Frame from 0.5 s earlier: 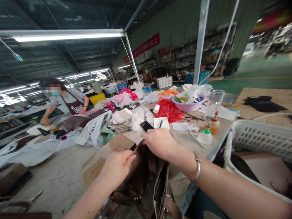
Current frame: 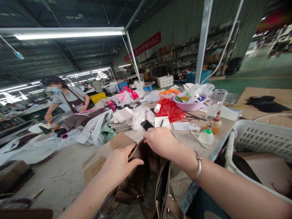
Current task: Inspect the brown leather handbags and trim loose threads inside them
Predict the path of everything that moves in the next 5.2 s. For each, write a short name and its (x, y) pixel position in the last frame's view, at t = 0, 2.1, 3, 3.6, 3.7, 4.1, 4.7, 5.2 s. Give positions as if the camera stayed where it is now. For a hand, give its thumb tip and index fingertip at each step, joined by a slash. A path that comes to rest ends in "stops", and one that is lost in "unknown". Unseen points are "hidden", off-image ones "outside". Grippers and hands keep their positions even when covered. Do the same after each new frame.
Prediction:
brown leather handbag: (146, 186) (143, 178) (162, 199) (162, 200) (161, 200) (160, 200) (160, 201) (159, 203)
left hand: (141, 159)/(138, 151) (147, 139)/(143, 145) (143, 171)/(149, 155) (163, 159)/(158, 162) (162, 157)/(158, 161) (160, 155)/(156, 160) stops
right hand: (147, 139)/(149, 140) (155, 206)/(160, 187) (189, 171)/(172, 146) (191, 177)/(177, 150) (182, 175)/(173, 153) (176, 163)/(173, 167) (170, 166)/(167, 157) (170, 162)/(168, 167)

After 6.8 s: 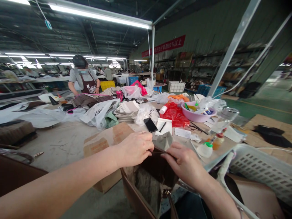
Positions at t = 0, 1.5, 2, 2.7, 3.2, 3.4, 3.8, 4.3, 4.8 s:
brown leather handbag: (150, 184) (150, 178) (153, 181) (156, 181) (156, 177) (155, 178) stops
left hand: (152, 154)/(150, 154) (144, 153)/(142, 138) (136, 149)/(138, 143) (143, 141)/(140, 143) (138, 142)/(138, 145) (138, 141)/(138, 145) (138, 140)/(137, 143) stops
right hand: (165, 154)/(167, 161) (156, 149)/(160, 154) (164, 154)/(169, 162) (163, 157)/(164, 151) (164, 151)/(162, 149) (158, 157)/(160, 147) (150, 145)/(157, 150) (151, 141)/(157, 153) (145, 143)/(149, 146)

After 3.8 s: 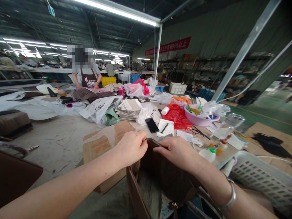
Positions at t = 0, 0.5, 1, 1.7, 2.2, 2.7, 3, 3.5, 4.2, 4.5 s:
brown leather handbag: (159, 182) (160, 184) (160, 183) (150, 190) (155, 202) (154, 199) (151, 196) (149, 191) (155, 191) (157, 190)
left hand: (144, 141)/(143, 145) (144, 141)/(143, 144) (144, 141)/(144, 143) (134, 154)/(142, 136) (141, 152)/(140, 152) (141, 150)/(139, 154) (138, 148)/(137, 151) (140, 149)/(139, 139) (147, 147)/(142, 152) (153, 152)/(150, 148)
right hand: (156, 148)/(163, 153) (158, 144)/(163, 157) (151, 145)/(154, 148) (158, 147)/(161, 156) (156, 154)/(157, 143) (154, 147)/(154, 147) (154, 146)/(153, 148) (154, 144)/(153, 140) (155, 156)/(155, 141) (160, 148)/(159, 152)

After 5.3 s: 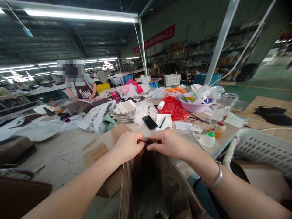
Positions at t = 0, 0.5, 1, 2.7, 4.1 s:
brown leather handbag: (154, 186) (150, 187) (152, 186) (151, 197) (148, 191)
left hand: (144, 143)/(140, 148) (147, 145)/(147, 147) (145, 142)/(140, 149) (138, 147)/(136, 151) (143, 153)/(142, 153)

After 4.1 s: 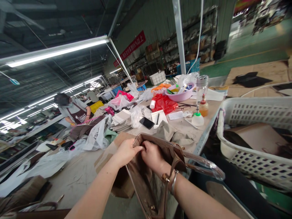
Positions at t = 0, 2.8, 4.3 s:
left hand: (142, 148)/(142, 148) (127, 148)/(129, 154) (137, 142)/(136, 144)
right hand: (144, 149)/(142, 149) (140, 142)/(136, 138) (138, 140)/(140, 139)

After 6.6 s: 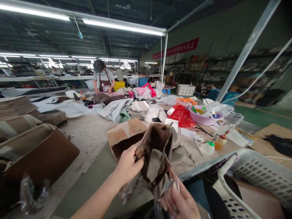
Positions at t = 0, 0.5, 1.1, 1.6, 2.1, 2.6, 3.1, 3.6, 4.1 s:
brown leather handbag: (154, 158) (147, 167) (147, 162) (149, 163) (148, 161) (149, 161) (149, 161) (149, 159) (150, 159)
left hand: (143, 156)/(146, 141) (124, 160)/(130, 142) (134, 151)/(136, 144) (131, 147)/(133, 142) (132, 147)/(134, 143) (132, 147)/(134, 143) (134, 149)/(135, 145) (135, 152)/(136, 146) (133, 149)/(136, 144)
right hand: (172, 185)/(163, 168) (173, 170)/(167, 161) (152, 137)/(155, 132) (162, 136)/(159, 134) (154, 136)/(158, 135) (155, 130)/(158, 134) (155, 130)/(158, 132) (155, 128)/(158, 130) (154, 128)/(153, 129)

